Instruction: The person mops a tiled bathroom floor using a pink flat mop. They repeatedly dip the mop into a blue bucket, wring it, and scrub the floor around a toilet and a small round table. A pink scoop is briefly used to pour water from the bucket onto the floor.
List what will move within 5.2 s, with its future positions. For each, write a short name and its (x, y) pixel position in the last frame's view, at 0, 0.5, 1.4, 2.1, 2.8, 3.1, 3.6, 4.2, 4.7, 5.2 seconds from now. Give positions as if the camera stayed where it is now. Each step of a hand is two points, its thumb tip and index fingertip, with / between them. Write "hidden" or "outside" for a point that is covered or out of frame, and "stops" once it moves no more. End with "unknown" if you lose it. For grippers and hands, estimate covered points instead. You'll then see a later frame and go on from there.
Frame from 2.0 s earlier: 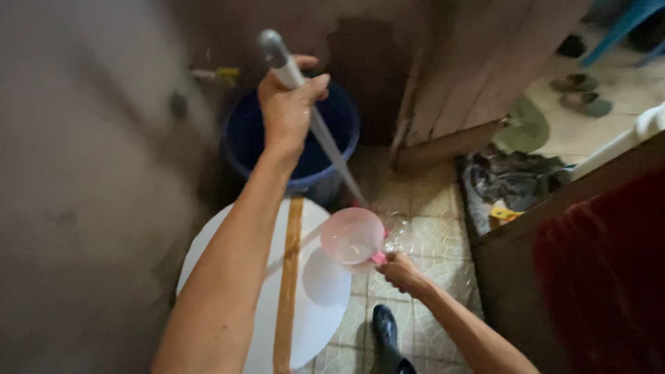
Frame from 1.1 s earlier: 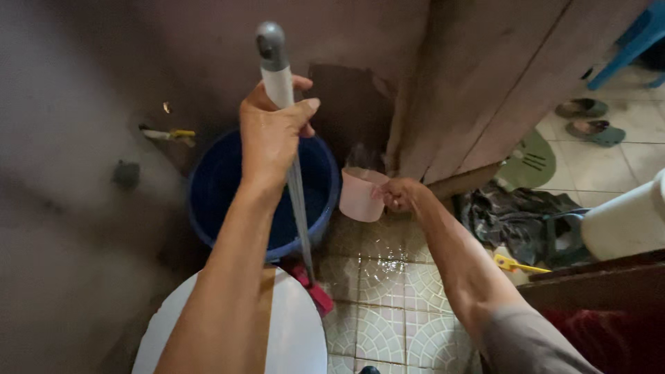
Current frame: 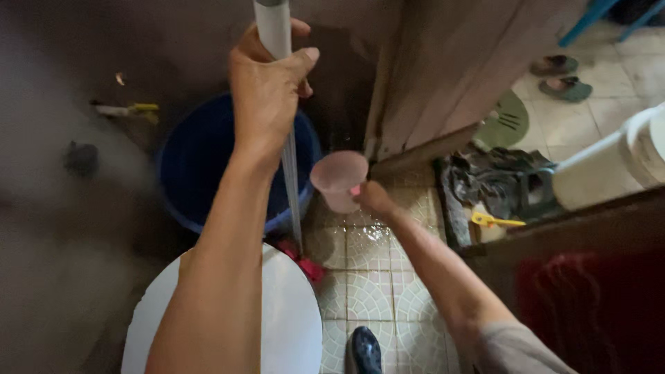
long-handled mop with pink head: (290, 166) (373, 198) (341, 201) (88, 203) (72, 175) (72, 186) (73, 205) (156, 235) (141, 319) (269, 230)
pink plastic water scoop: (340, 181) (387, 240) (379, 248) (208, 182) (223, 211) (229, 196) (150, 193) (235, 333) outside outside
left hand: (310, 51)/(303, 36) (440, 91)/(442, 77) (376, 89)/(371, 78) (48, 100)/(43, 80) outside unknown
right hand: (353, 198)/(354, 193) (388, 252)/(380, 247) (397, 250)/(385, 242) (274, 204)/(264, 192) (260, 200)/(270, 197) (269, 199)/(272, 199) (268, 201)/(259, 192) (334, 316)/(326, 298) outside (274, 255)/(293, 227)

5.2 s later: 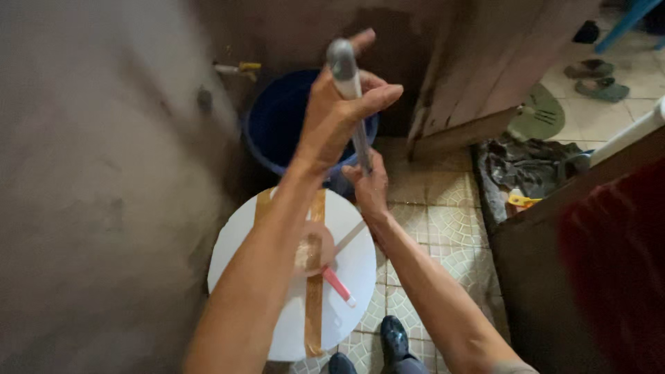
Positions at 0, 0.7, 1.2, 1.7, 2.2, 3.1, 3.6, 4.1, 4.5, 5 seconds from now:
long-handled mop with pink head: (359, 135) (387, 154) (407, 152) (404, 138) (434, 145) (438, 141) (479, 165) (427, 144) (415, 144) (432, 152)
left hand: (390, 90)/(369, 47) (399, 71)/(405, 122) outside/(472, 60) (457, 2)/(463, 49) (478, 17)/(476, 79) (530, 14)/(520, 69) (571, 38)/(536, 99) (501, 38)/(479, 86) (465, 31)/(457, 77) (462, 49)/(450, 100)
right hand: (346, 176)/(362, 157) (372, 155)/(365, 149) (392, 192)/(383, 180) (391, 179)/(386, 174) (423, 165)/(416, 161) (407, 173)/(402, 170) (457, 191)/(451, 187) (410, 181)/(406, 177) (404, 183)/(398, 179) (432, 178)/(424, 173)

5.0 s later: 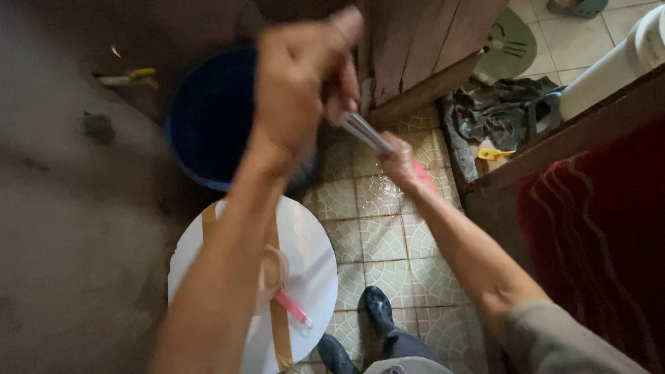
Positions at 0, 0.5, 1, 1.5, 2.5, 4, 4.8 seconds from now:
long-handled mop with pink head: (364, 132) (310, 149) (429, 164) (404, 172) (471, 198) (515, 261) (533, 343)
left hand: (344, 21)/(345, 88) outside/(355, 70) (477, 66)/(451, 124) (495, 90)/(491, 110) (611, 128)/(595, 143) outside outside/(621, 357)
right hand: (379, 150)/(370, 147) (300, 176)/(297, 175) (416, 173)/(413, 161) (376, 191)/(371, 191) (427, 214)/(423, 211) (473, 263)/(470, 255) (505, 335)/(507, 328)

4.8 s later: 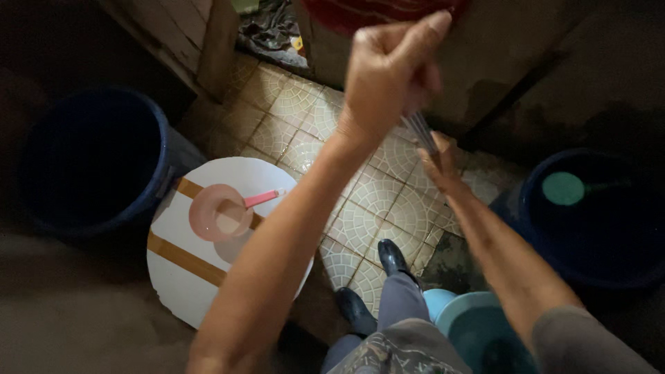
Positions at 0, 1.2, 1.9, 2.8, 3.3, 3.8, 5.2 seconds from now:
long-handled mop with pink head: (420, 131) (358, 131) (427, 106) (401, 64) (278, 98) (258, 69) (62, 115)
left hand: (436, 20)/(429, 75) outside/(448, 39) outside/(457, 33) outside outside outside outside
right hand: (419, 148)/(417, 142) (338, 174)/(327, 166) (424, 138)/(433, 121) (397, 93)/(396, 96) (272, 147)/(266, 148) (294, 96)/(286, 95) (143, 140)/(134, 143)

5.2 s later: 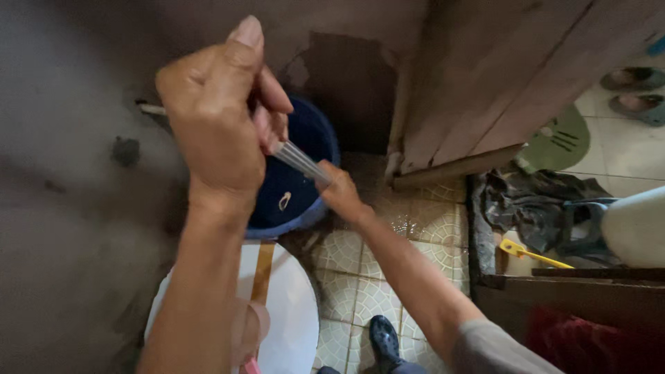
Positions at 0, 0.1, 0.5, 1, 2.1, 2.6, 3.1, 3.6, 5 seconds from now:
long-handled mop with pink head: (301, 163) (310, 164) (310, 167) (385, 190) (333, 181) (282, 209) (371, 231) (294, 281) outside
left hand: (248, 26)/(281, 106) (253, 56)/(288, 123) (265, 28)/(295, 106) (417, 43)/(418, 112) (266, 100)/(283, 142) (251, 101)/(281, 152) (327, 166)/(333, 222) (243, 267)/(278, 311) outside
right hand: (321, 184)/(315, 179) (323, 171)/(316, 165) (324, 194)/(316, 186) (373, 209)/(365, 199) (358, 195)/(354, 192) (282, 233)/(279, 233) (392, 236)/(382, 222) (306, 277)/(299, 274) outside

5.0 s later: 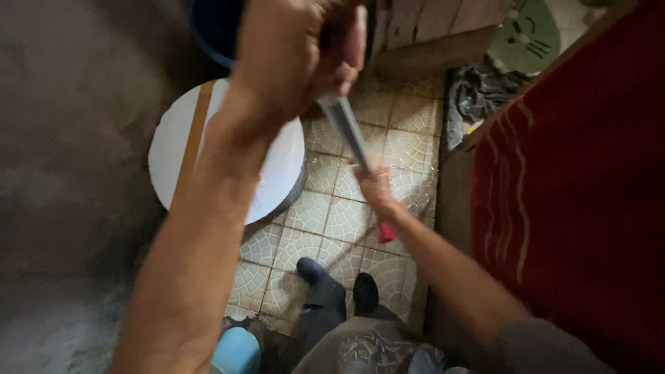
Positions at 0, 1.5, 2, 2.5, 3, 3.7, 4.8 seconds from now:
long-handled mop with pink head: (350, 135) outside outside outside (16, 371) (118, 299) (122, 240)
left hand: outside/(348, 51) outside outside outside outside outside outside
right hand: (357, 166)/(349, 159) (107, 323)/(103, 322) outside (77, 319)/(64, 322) (119, 339)/(112, 340) (176, 304)/(170, 303) (167, 255)/(163, 251)

